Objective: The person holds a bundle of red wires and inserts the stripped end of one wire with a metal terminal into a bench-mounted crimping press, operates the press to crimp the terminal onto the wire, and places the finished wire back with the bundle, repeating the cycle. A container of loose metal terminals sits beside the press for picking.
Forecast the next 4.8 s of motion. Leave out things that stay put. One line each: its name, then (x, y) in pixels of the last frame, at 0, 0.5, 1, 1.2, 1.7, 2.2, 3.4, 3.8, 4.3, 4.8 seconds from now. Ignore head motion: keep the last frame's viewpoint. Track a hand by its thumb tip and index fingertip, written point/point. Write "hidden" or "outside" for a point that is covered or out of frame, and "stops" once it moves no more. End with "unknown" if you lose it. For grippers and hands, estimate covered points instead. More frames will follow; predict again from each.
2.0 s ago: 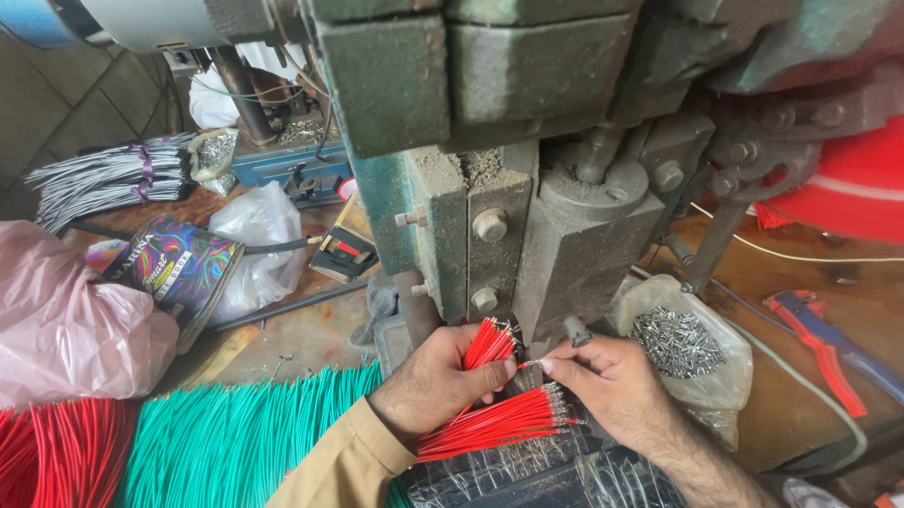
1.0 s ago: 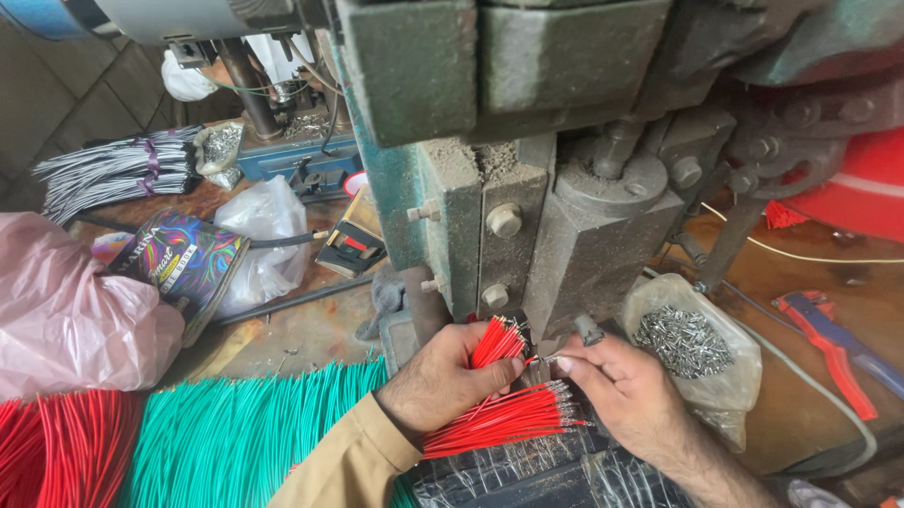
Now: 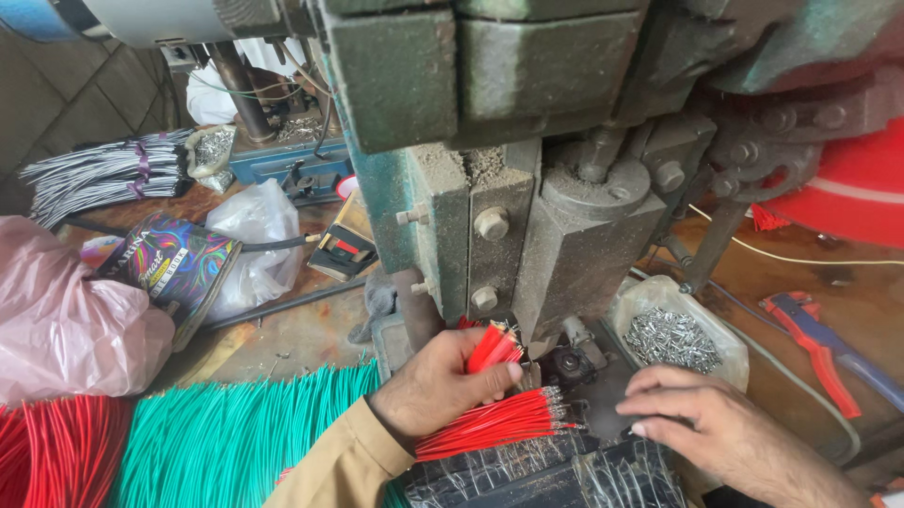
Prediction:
right hand: (634, 429)/(621, 413) (591, 368)/(581, 363) (550, 365)/(543, 364) (552, 366)/(545, 363) (661, 361)/(647, 336) (681, 343)/(670, 332) (572, 354)/(565, 344) (562, 359)/(556, 352) (554, 359)/(550, 358) (552, 368)/(548, 366)

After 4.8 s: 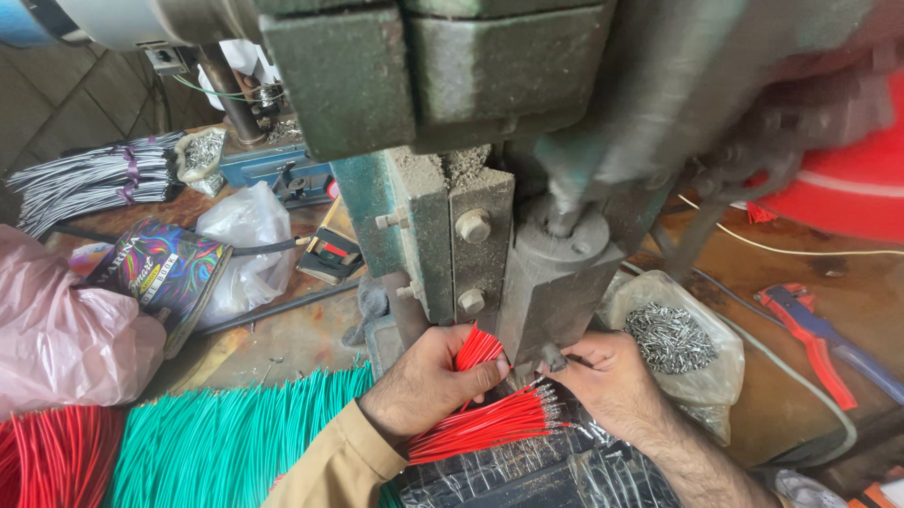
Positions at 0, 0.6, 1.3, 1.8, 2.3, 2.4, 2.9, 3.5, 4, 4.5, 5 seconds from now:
right hand: (544, 368)/(540, 366) (598, 416)/(592, 398) (598, 410)/(591, 391) (612, 403)/(606, 398) (548, 365)/(540, 361) (542, 364)/(535, 362) (551, 376)/(541, 368) (599, 373)/(591, 367) (542, 364)/(536, 364) (553, 378)/(542, 371) (613, 403)/(613, 390)

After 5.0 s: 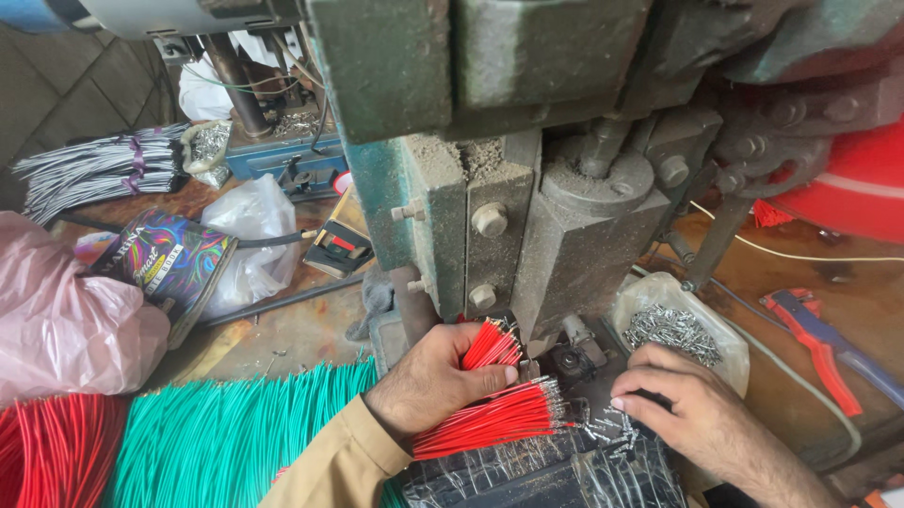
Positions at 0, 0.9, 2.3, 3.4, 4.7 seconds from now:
right hand: (620, 403)/(620, 390) (546, 362)/(543, 362) (562, 364)/(553, 358) (555, 372)/(544, 364) (547, 361)/(544, 363)

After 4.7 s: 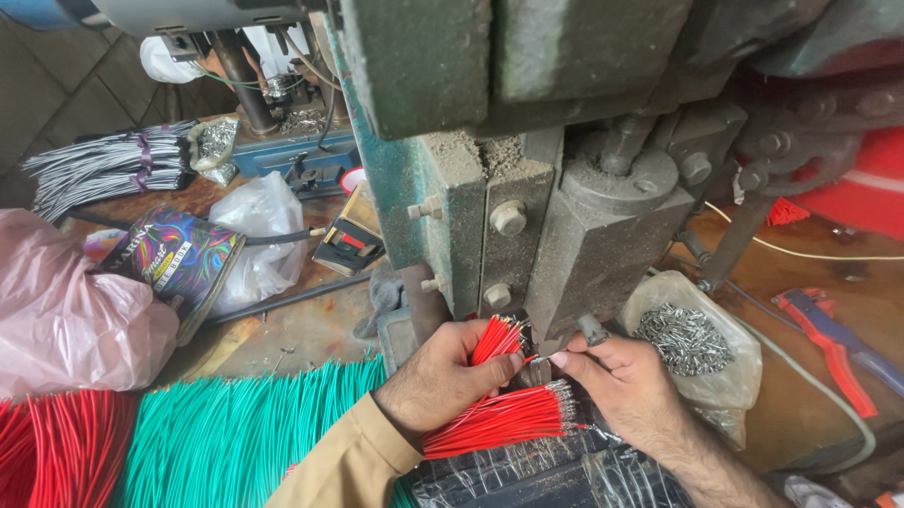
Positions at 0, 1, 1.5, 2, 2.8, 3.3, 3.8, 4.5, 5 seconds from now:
left hand: (519, 365)/(516, 368) (531, 376)/(525, 375) (526, 374)/(517, 372) (523, 364)/(520, 368) (527, 375)/(519, 377) (532, 380)/(533, 367) (521, 373)/(523, 365) (526, 366)/(520, 372) (534, 385)/(530, 379)
right hand: (560, 361)/(556, 362) (579, 378)/(566, 369) (616, 398)/(609, 390) (560, 360)/(556, 361) (632, 414)/(626, 398) (613, 420)/(605, 402) (590, 367)/(577, 358) (561, 365)/(557, 365) (588, 386)/(575, 377)

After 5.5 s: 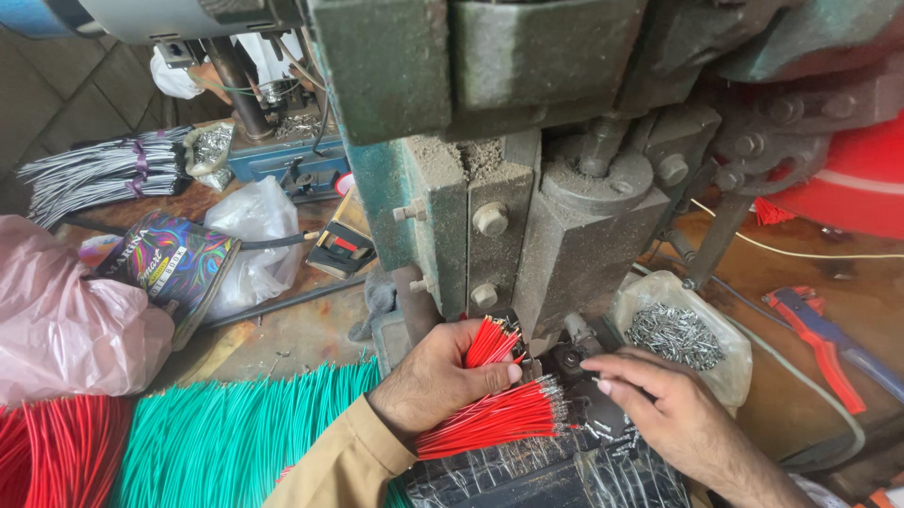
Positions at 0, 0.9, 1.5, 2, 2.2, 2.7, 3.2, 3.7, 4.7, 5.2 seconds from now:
right hand: (606, 389)/(595, 373) (550, 358)/(549, 362) (593, 397)/(578, 388) (596, 378)/(591, 373) (568, 362)/(559, 357) (552, 362)/(546, 358) (556, 368)/(547, 361) (597, 423)/(593, 412) (554, 361)/(549, 361) (625, 394)/(611, 388)

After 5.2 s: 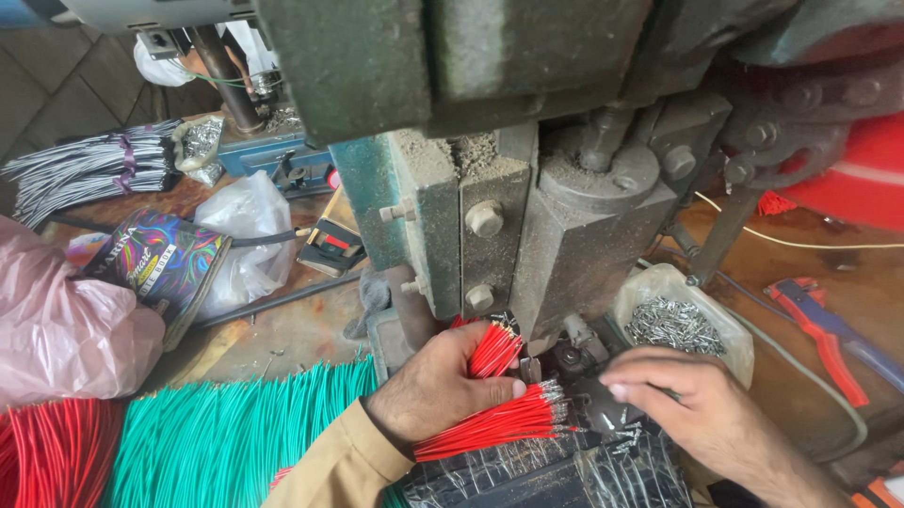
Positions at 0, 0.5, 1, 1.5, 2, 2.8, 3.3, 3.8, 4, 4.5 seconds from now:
left hand: (518, 387)/(513, 369) (515, 370)/(512, 369) (508, 368)/(510, 369) (518, 384)/(511, 372) (514, 372)/(510, 368) (508, 365)/(507, 367) stops
right hand: (626, 394)/(611, 388) (605, 372)/(595, 364) (550, 360)/(546, 362) (580, 389)/(566, 380) (597, 399)/(602, 391) (552, 361)/(547, 362) (625, 433)/(621, 417) (600, 381)/(589, 370) (566, 364)/(557, 354) (549, 361)/(548, 365)

